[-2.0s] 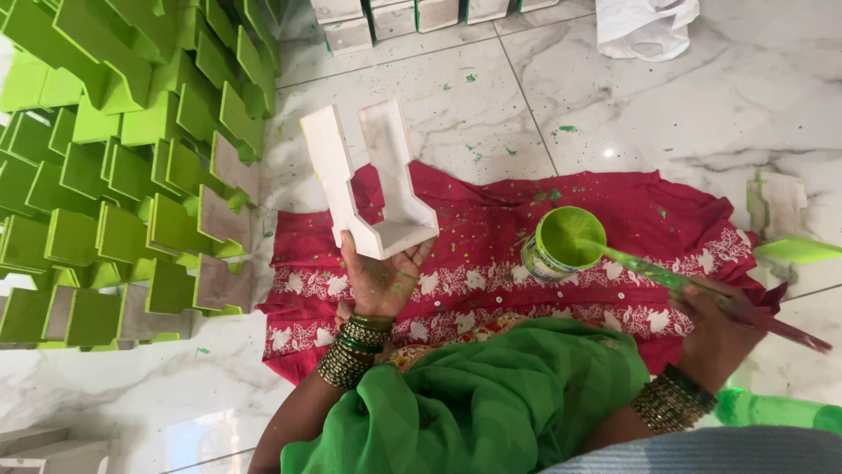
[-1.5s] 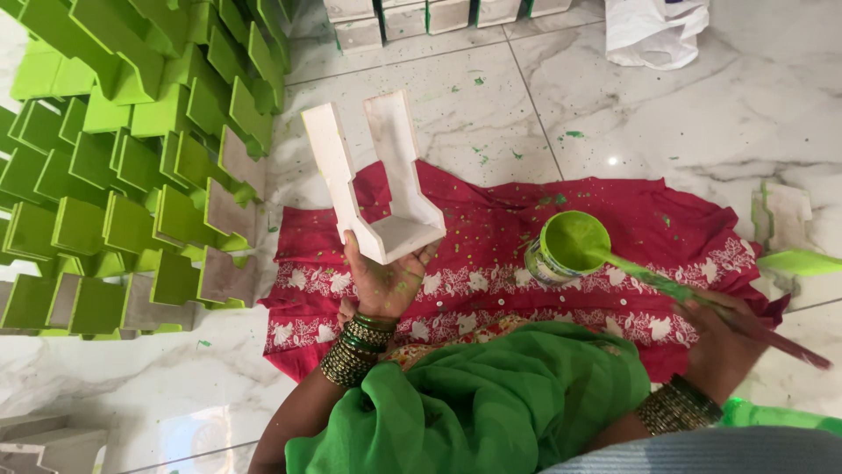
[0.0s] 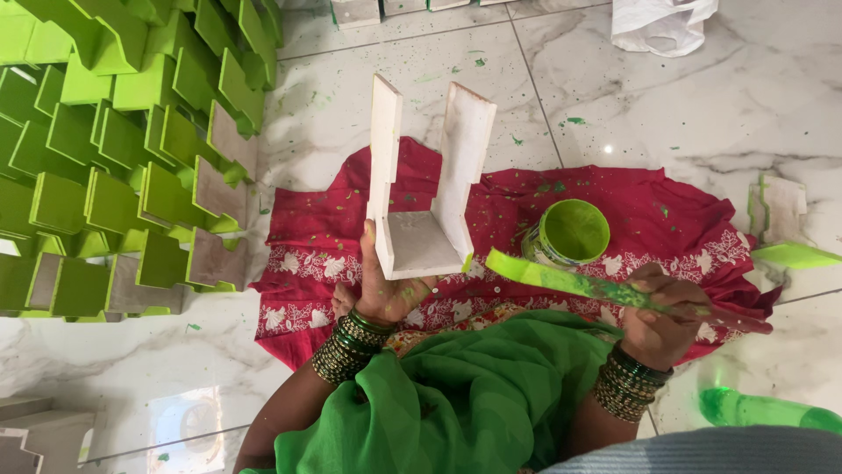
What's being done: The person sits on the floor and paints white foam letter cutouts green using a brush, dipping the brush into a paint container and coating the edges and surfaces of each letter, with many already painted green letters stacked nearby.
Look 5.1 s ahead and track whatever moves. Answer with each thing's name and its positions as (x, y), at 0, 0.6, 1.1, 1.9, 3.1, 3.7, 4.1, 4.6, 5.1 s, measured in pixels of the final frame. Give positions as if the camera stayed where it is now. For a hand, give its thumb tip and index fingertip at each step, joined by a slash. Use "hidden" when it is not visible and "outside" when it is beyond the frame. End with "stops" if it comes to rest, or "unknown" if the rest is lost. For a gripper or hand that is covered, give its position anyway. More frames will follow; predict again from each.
white U-shaped foam cutout: (424, 204) (437, 214) stops
paint-covered brush with red handle: (621, 294) (619, 295) (619, 288) (641, 298) (631, 304) (595, 303) (614, 300) (632, 291) (637, 290)
left hand: (363, 223)/(419, 219) (371, 218)/(425, 217) (377, 220)/(426, 220) (379, 219)/(429, 222) (380, 217)/(434, 223) (377, 220)/(442, 231) (376, 218)/(442, 231) (376, 220)/(423, 224) (374, 222)/(425, 224)
right hand: (644, 309)/(660, 300) (641, 310)/(657, 296) (643, 293)/(659, 289) (653, 315)/(681, 306) (633, 321)/(660, 320) (590, 326)/(612, 322) (611, 324)/(641, 318) (635, 313)/(665, 299) (640, 309)/(668, 301)

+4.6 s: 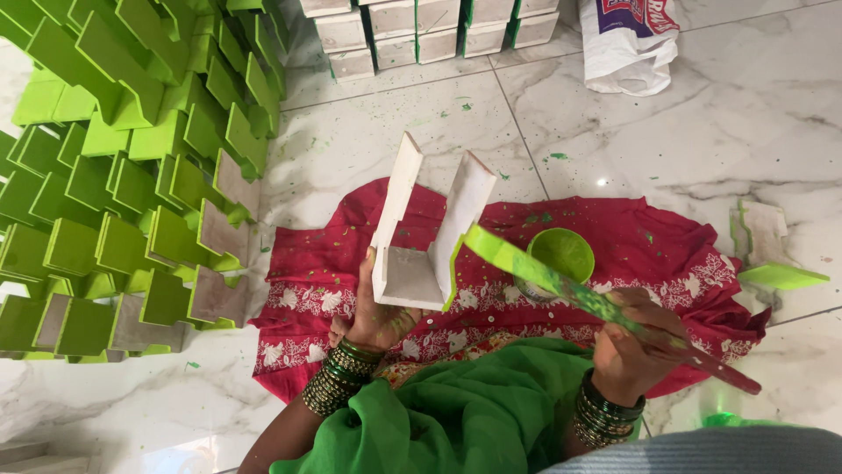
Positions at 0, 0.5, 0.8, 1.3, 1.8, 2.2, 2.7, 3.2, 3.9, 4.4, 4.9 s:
white U-shaped foam cutout: (425, 245) (425, 244) (427, 248) (431, 248) (434, 250) (433, 250) (418, 242) (368, 228) (362, 221) (365, 220) (369, 220)
paint-covered brush with red handle: (605, 308) (609, 307) (613, 310) (628, 305) (646, 304) (653, 306) (638, 312) (566, 345) (513, 362) (505, 358) (501, 361)
left hand: (366, 250)/(411, 253) (364, 252)/(413, 253) (368, 254)/(412, 256) (370, 255)/(410, 256) (372, 258)/(411, 258) (372, 259)/(413, 259) (361, 253)/(410, 251) (324, 260)/(383, 238) (338, 280)/(382, 246) (342, 279)/(385, 244) (344, 275)/(388, 243)
right hand: (609, 329)/(635, 314) (613, 325)/(638, 316) (617, 332)/(645, 320) (637, 325)/(673, 321) (652, 326)/(678, 324) (661, 328)/(686, 325) (662, 335)/(681, 330) (601, 366)/(663, 368) (564, 394)/(592, 395) (537, 388)/(569, 384) (535, 398)/(541, 410)

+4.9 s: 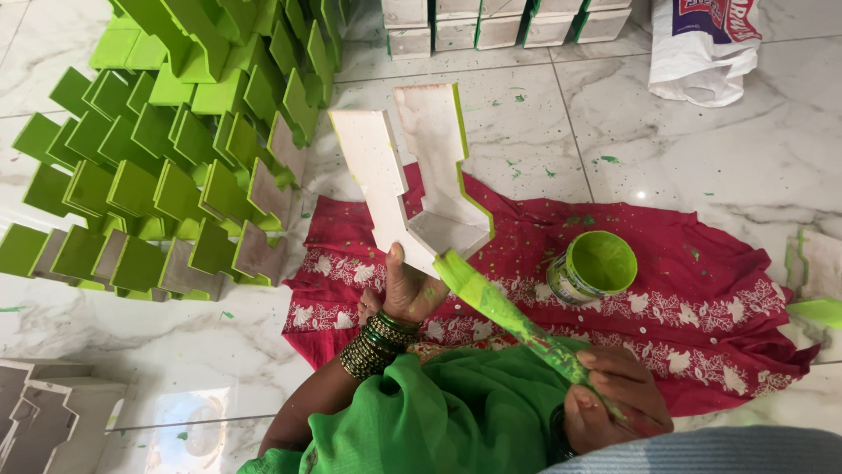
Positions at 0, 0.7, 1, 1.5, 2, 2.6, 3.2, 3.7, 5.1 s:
white U-shaped foam cutout: (422, 195) (415, 189) (415, 188) (408, 181) stops
paint-covered brush with red handle: (546, 348) (551, 351) (545, 351) (545, 351) (554, 349) (534, 348) (536, 346) (539, 336) (573, 336)
left hand: (393, 245)/(436, 221) (389, 241)/(431, 216) (388, 241)/(430, 215) (383, 238)/(428, 209) (381, 236)/(425, 208) (382, 233)/(432, 203) (381, 232)/(433, 201) (377, 231)/(429, 207) (371, 232)/(431, 206)
right hand: (577, 389)/(584, 400) (584, 390)/(610, 384) (566, 395)/(590, 389) (574, 395)/(597, 392) (585, 390)/(612, 380) (560, 382)/(584, 379) (573, 395)/(600, 392) (571, 370)/(595, 370) (601, 371)/(620, 369)

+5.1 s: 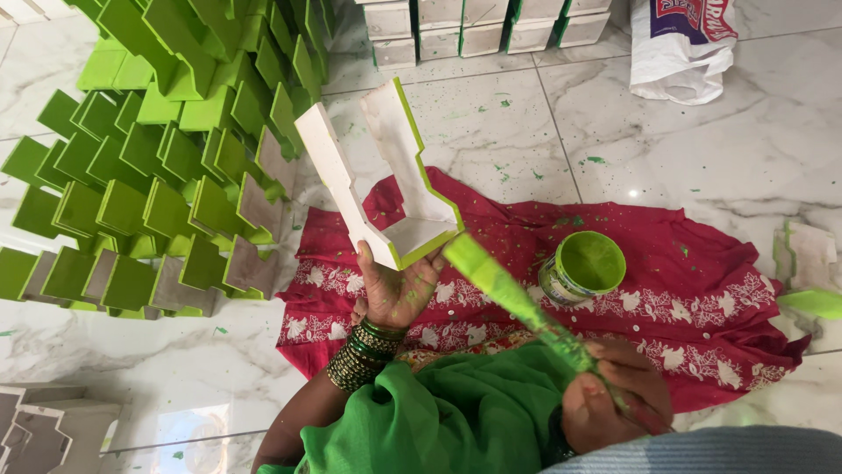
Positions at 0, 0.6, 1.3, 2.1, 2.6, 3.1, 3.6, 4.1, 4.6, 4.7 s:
white U-shaped foam cutout: (388, 191) (389, 192) (387, 190) (394, 202) (411, 211) (443, 223) (446, 223) (439, 217) (442, 219) (437, 214)
paint-covered brush with red handle: (558, 337) (564, 326) (561, 331) (579, 335) (559, 347) (535, 347) (538, 350) (547, 364) (539, 360) (560, 362)
left hand: (356, 242)/(416, 214) (356, 244)/(415, 213) (354, 242)/(416, 210) (357, 252)/(414, 224) (373, 254)/(423, 230) (401, 271)/(439, 246) (402, 271)/(439, 248) (396, 267)/(430, 242) stops
right hand: (587, 371)/(605, 368) (581, 346)/(601, 344) (584, 352)/(608, 350) (611, 363)/(628, 376) (615, 390)/(629, 404) (579, 385)/(573, 394) (576, 401)/(583, 405) (593, 401)/(610, 393) (578, 399)/(593, 395) (609, 406)/(627, 398)

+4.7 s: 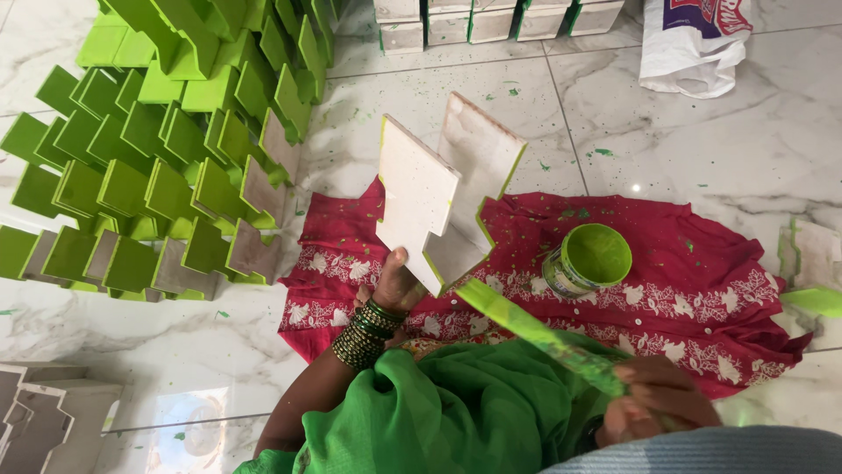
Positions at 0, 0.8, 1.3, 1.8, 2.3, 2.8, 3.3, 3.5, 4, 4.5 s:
white U-shaped foam cutout: (445, 201) (480, 227) (480, 225) (478, 219) (480, 218) (480, 217) (476, 216) (477, 215) (481, 220) (482, 221)
paint-covered brush with red handle: (568, 353) (595, 328) (600, 348) (563, 335) (554, 335) (541, 332) (543, 323) (536, 332) (555, 317) (547, 316)
left hand: (400, 252)/(433, 229) (415, 250)/(452, 242) (414, 248)/(450, 241) (416, 243)/(453, 236) (417, 241)/(458, 236) (417, 242)/(456, 237) (413, 239)/(452, 232) (414, 241)/(453, 236) (419, 245)/(457, 241) (420, 244)/(461, 242)
right hand: (617, 397)/(637, 390) (615, 332)/(628, 323) (613, 347)/(626, 339) (592, 366)/(629, 367) (572, 363)/(602, 354) (549, 357)/(582, 357) (552, 356)/(584, 356) (549, 367)/(581, 361) (571, 346)/(600, 336) (556, 338)/(588, 338)

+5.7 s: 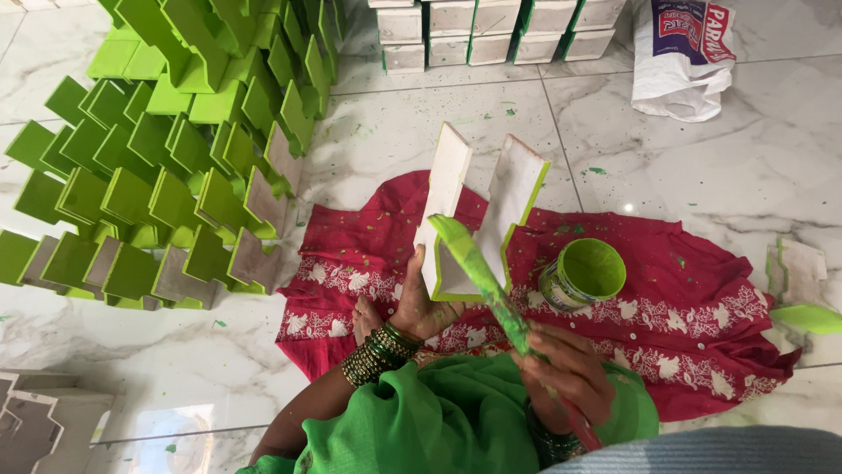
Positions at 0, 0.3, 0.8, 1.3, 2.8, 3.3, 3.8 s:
white U-shaped foam cutout: (474, 225) (466, 223) (447, 217) (446, 214) (471, 217) (476, 220) (477, 221)
paint-covered brush with red handle: (516, 327) (564, 322) (704, 325) (637, 280) (581, 299) (571, 295) (567, 306)
left hand: (416, 248)/(463, 247) (408, 243)/(458, 244) (411, 240)/(453, 240) (413, 231)/(449, 236) (424, 241)/(474, 243) (429, 245)/(477, 247) (428, 242)/(481, 250)
right hand: (518, 360)/(535, 358) (566, 359)/(590, 365) (677, 312)/(708, 309) (623, 274)/(636, 271) (588, 324)/(616, 316) (570, 316)/(599, 313) (571, 329)/(601, 320)

